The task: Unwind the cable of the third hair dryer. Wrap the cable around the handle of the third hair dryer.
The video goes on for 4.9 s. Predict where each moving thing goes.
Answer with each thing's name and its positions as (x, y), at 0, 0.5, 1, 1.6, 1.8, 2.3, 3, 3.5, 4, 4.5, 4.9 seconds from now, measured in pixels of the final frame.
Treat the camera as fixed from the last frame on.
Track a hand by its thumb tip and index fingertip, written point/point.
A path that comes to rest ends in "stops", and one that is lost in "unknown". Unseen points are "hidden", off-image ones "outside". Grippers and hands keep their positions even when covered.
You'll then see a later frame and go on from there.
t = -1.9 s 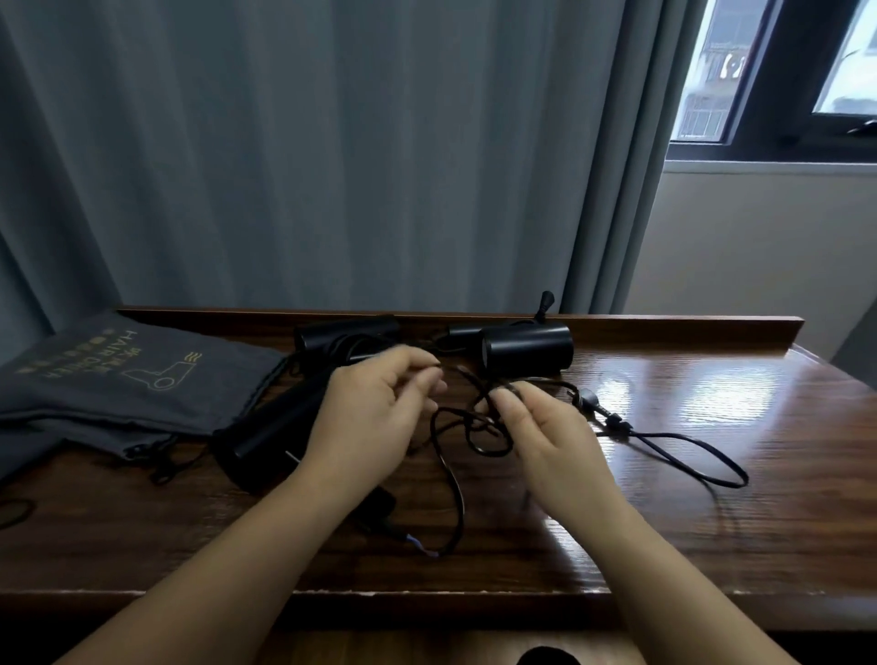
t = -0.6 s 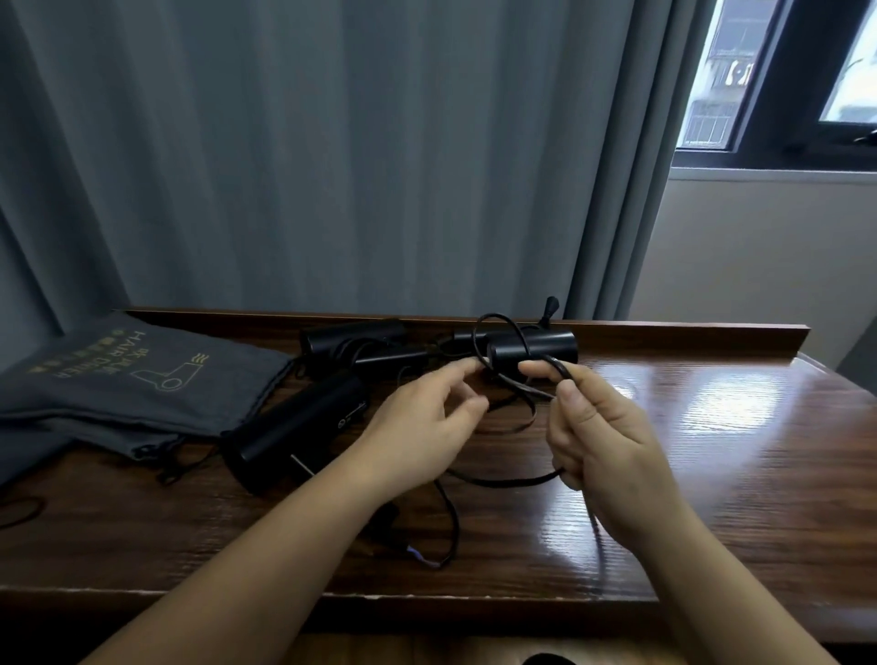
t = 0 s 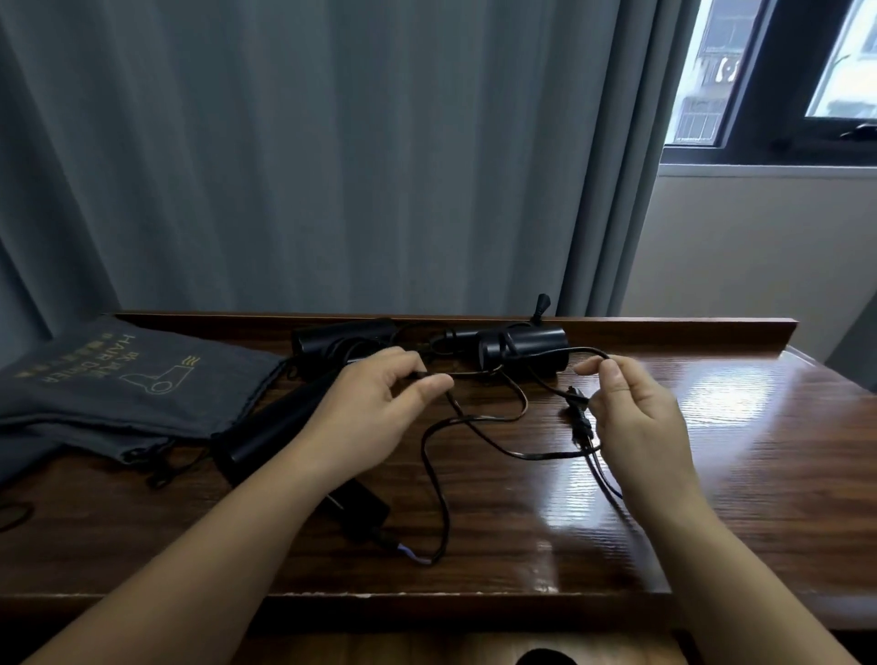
black folding hair dryer: (274, 433) (274, 433) (274, 433) (274, 433) (274, 433) (274, 433) (274, 433) (294, 409) (263, 390) (264, 335) (283, 334)
black hair dryer cable: (491, 418) (483, 433) (492, 426) (473, 448) (474, 456) (492, 452) (476, 451) (445, 471) (521, 414) (499, 206) (459, 277)
left hand: (448, 373)/(432, 396) (301, 334)/(314, 330) (436, 383)/(472, 323) (351, 305)/(371, 315) (323, 318)/(343, 322) (414, 379)/(417, 347) (394, 392)/(419, 375) (325, 422)/(307, 405) (322, 407)/(308, 394) (314, 359)/(312, 364) (328, 367)/(317, 369)
right hand: (610, 360)/(576, 372) (619, 380)/(591, 384) (576, 363)/(543, 361) (609, 386)/(584, 390) (628, 381)/(600, 374) (571, 402)/(575, 426) (474, 425)/(508, 381) (428, 491)/(429, 420) (468, 390)/(457, 382) (502, 164)/(493, 143) (433, 308)/(455, 268)

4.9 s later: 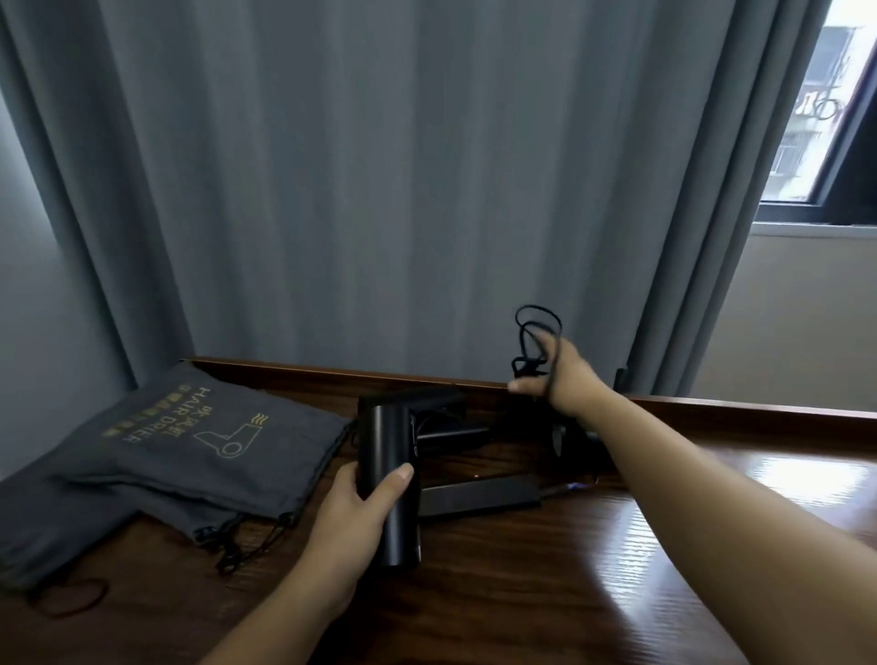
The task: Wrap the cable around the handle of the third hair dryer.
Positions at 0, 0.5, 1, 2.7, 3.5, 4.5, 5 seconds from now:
black folding hair dryer: (393, 480) (389, 469) (411, 477) (457, 567) (460, 456) (441, 522) (457, 603)
black hair dryer cable: (537, 354) (540, 384) (562, 425) (519, 430) hidden (513, 464) (528, 476)
left hand: (406, 461)/(390, 454) (385, 435)/(372, 438) (406, 452)/(386, 439) (454, 522)/(455, 487) (408, 405)/(443, 402) (455, 525)/(431, 442) (443, 553)/(463, 488)
right hand: (509, 388)/(531, 341) (592, 373)/(584, 382) (593, 444)/(600, 407) (525, 435)/(515, 399) (493, 476)/(482, 466) (502, 550)/(473, 537) (526, 471)/(546, 450)

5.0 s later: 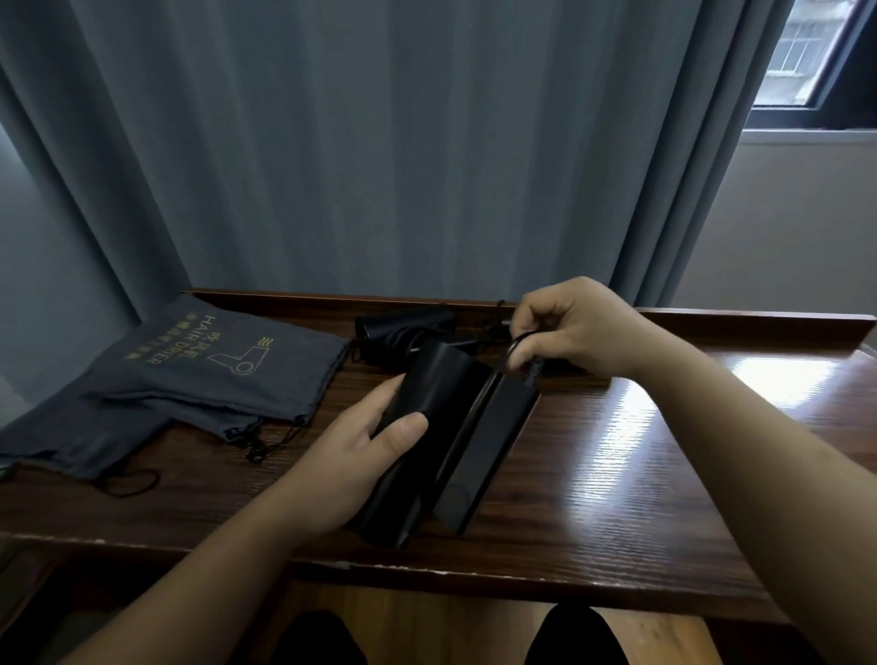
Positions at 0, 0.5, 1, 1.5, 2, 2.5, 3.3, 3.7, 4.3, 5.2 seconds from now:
black folding hair dryer: (438, 441) (402, 390) (363, 327) (419, 376) (443, 432) (422, 342) (410, 340) (435, 400) (441, 377) (365, 344)
black hair dryer cable: (502, 363) (414, 389) (443, 426) (496, 390) (474, 407) (433, 362) (445, 456) (469, 383) (455, 385) (408, 445)
left hand: (430, 419)/(447, 376) (368, 372)/(425, 372) (330, 296)/(359, 304) (421, 370)/(392, 337) (429, 408)/(437, 366) (374, 312)/(411, 313) (415, 343)/(372, 302) (434, 404)/(413, 350) (404, 351)/(427, 329) (368, 341)/(330, 315)
right hand: (498, 358)/(517, 344) (487, 394)/(487, 398) (457, 485)/(462, 487) (454, 479)/(457, 481) (513, 323)/(516, 321) (452, 416)/(464, 448) (474, 504)/(495, 523) (510, 361)/(505, 360) (477, 360)/(489, 396) (433, 510)/(434, 501)

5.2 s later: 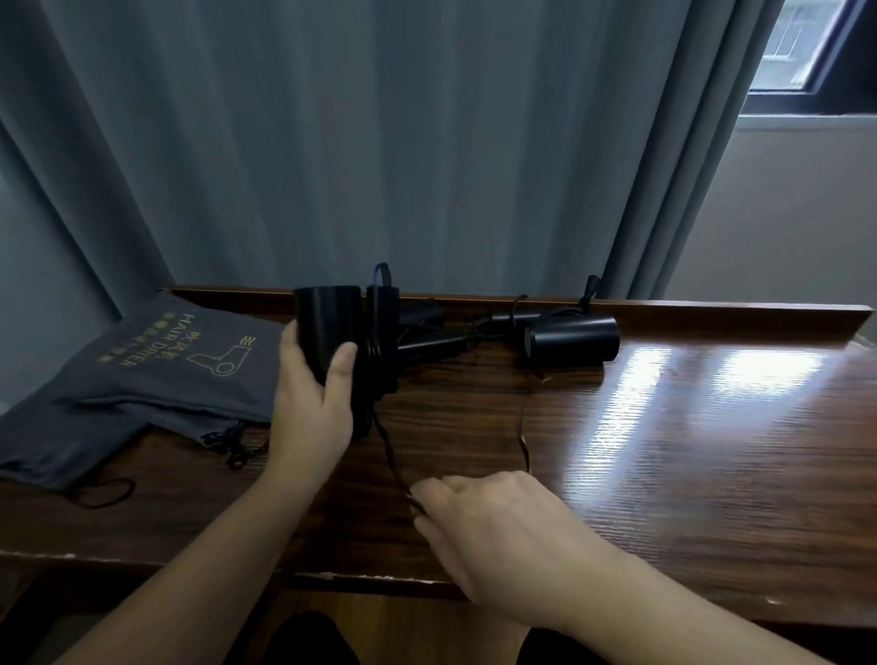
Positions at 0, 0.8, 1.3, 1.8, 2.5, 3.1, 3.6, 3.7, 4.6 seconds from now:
black folding hair dryer: (345, 346) (421, 416) (368, 341) (369, 342) (427, 417) (400, 324) (366, 325) (356, 321) (422, 377)
black hair dryer cable: (391, 452) (446, 404) (391, 351) (410, 437) (458, 403) (420, 331) (390, 328) (384, 322) (448, 393)
left hand: (347, 343)/(308, 315) (393, 381)/(418, 356) (318, 319)/(357, 312) (376, 344)/(333, 306) (412, 397)/(415, 347) (359, 295)/(386, 290) (331, 299)/(345, 298) (328, 294)/(324, 286) (436, 364)/(413, 341)
right hand: (416, 522)/(418, 511) (488, 341)/(491, 361) (442, 439)/(433, 428) (430, 491)/(443, 510) (501, 302)/(501, 307) (432, 405)/(427, 418) (466, 404)/(486, 418) (478, 399)/(493, 418) (463, 363)/(467, 340)

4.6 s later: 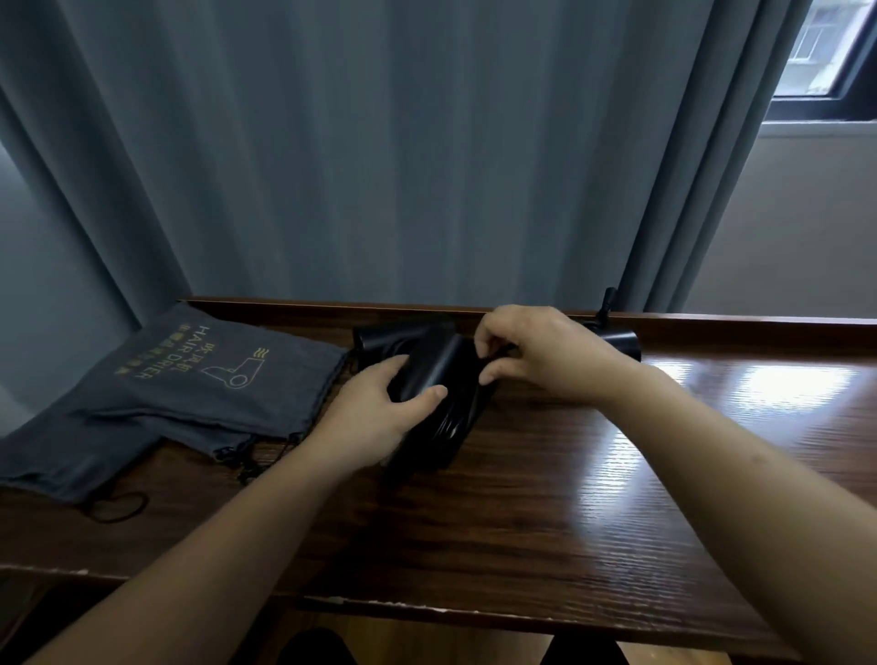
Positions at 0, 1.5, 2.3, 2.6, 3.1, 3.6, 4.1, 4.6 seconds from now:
black folding hair dryer: (436, 395) (307, 326) (335, 345) (407, 374) (383, 380) (427, 432) (437, 461) (416, 366)
black hair dryer cable: (462, 411) (345, 305) (344, 360) (402, 384) (412, 385) (465, 436) (465, 450) (433, 361)
left hand: (450, 382)/(426, 357) (284, 295)/(349, 286) (303, 315)/(369, 315) (375, 341)/(435, 346) (361, 349)/(350, 355) (434, 425)/(411, 378) (431, 438)/(439, 396) (389, 333)/(423, 337)
right hand: (477, 381)/(482, 357) (551, 300)/(535, 303) (551, 504)/(500, 414) (447, 436)/(433, 368) (452, 484)/(464, 492) (469, 421)/(479, 399) (509, 368)/(523, 367) (443, 462)/(446, 452)

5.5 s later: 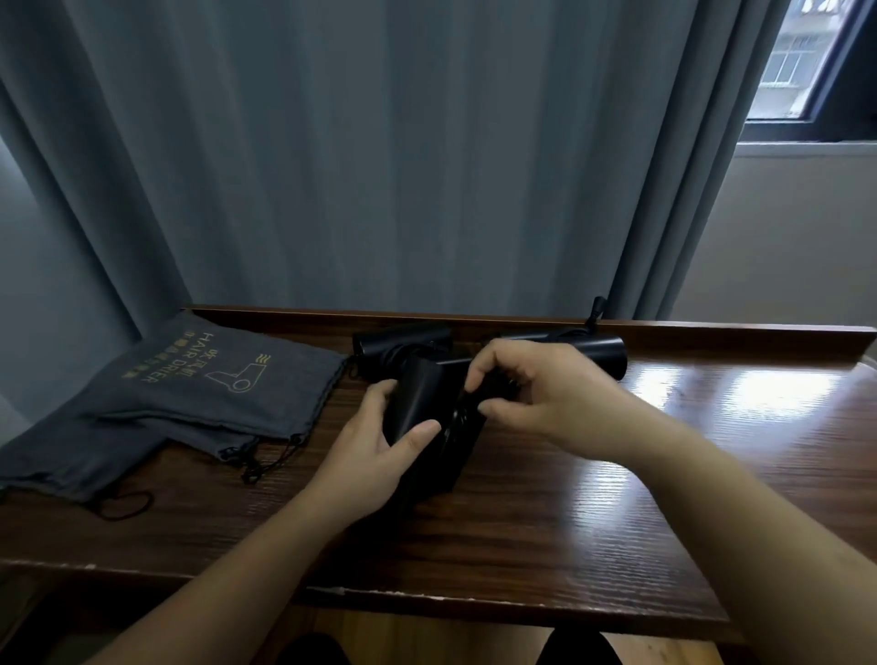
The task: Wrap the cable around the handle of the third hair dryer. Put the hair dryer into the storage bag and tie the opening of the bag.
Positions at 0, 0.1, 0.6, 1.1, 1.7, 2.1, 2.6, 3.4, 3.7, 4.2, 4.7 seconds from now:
black folding hair dryer: (428, 422) (434, 437) (432, 457) (443, 447) (441, 408) (497, 412) (525, 407) stops
black hair dryer cable: (459, 418) (464, 433) (469, 453) (470, 445) (469, 400) (515, 391) (522, 377) stops
gray drawstring hair dryer bag: (219, 374) (219, 374) (219, 374) (219, 374) (219, 374) (219, 374) (219, 374) (201, 378) (222, 412) (247, 420) (277, 422)
gray drawstring hair dryer bag: (203, 436) (203, 436) (203, 436) (203, 436) (203, 436) (203, 436) (203, 436) (203, 436) (156, 444) (216, 459) (207, 400)
left hand: (437, 418)/(405, 376) (441, 426)/(416, 389) (437, 444)/(432, 406) (441, 434)/(431, 396) (436, 391)/(414, 390) (461, 394)/(466, 401) (458, 423)/(463, 412) (275, 435)/(283, 408) (262, 504)/(296, 468) (204, 432)/(203, 395) (164, 379)/(163, 346)
right hand: (480, 407)/(469, 389) (482, 404)/(470, 383) (487, 405)/(488, 388) (489, 363)/(486, 364) (434, 444)/(465, 396) (475, 435)/(525, 363) (528, 429)/(540, 352) (410, 487)/(400, 440) (350, 448)/(348, 405) (396, 435)/(364, 410) (391, 451)/(369, 414)

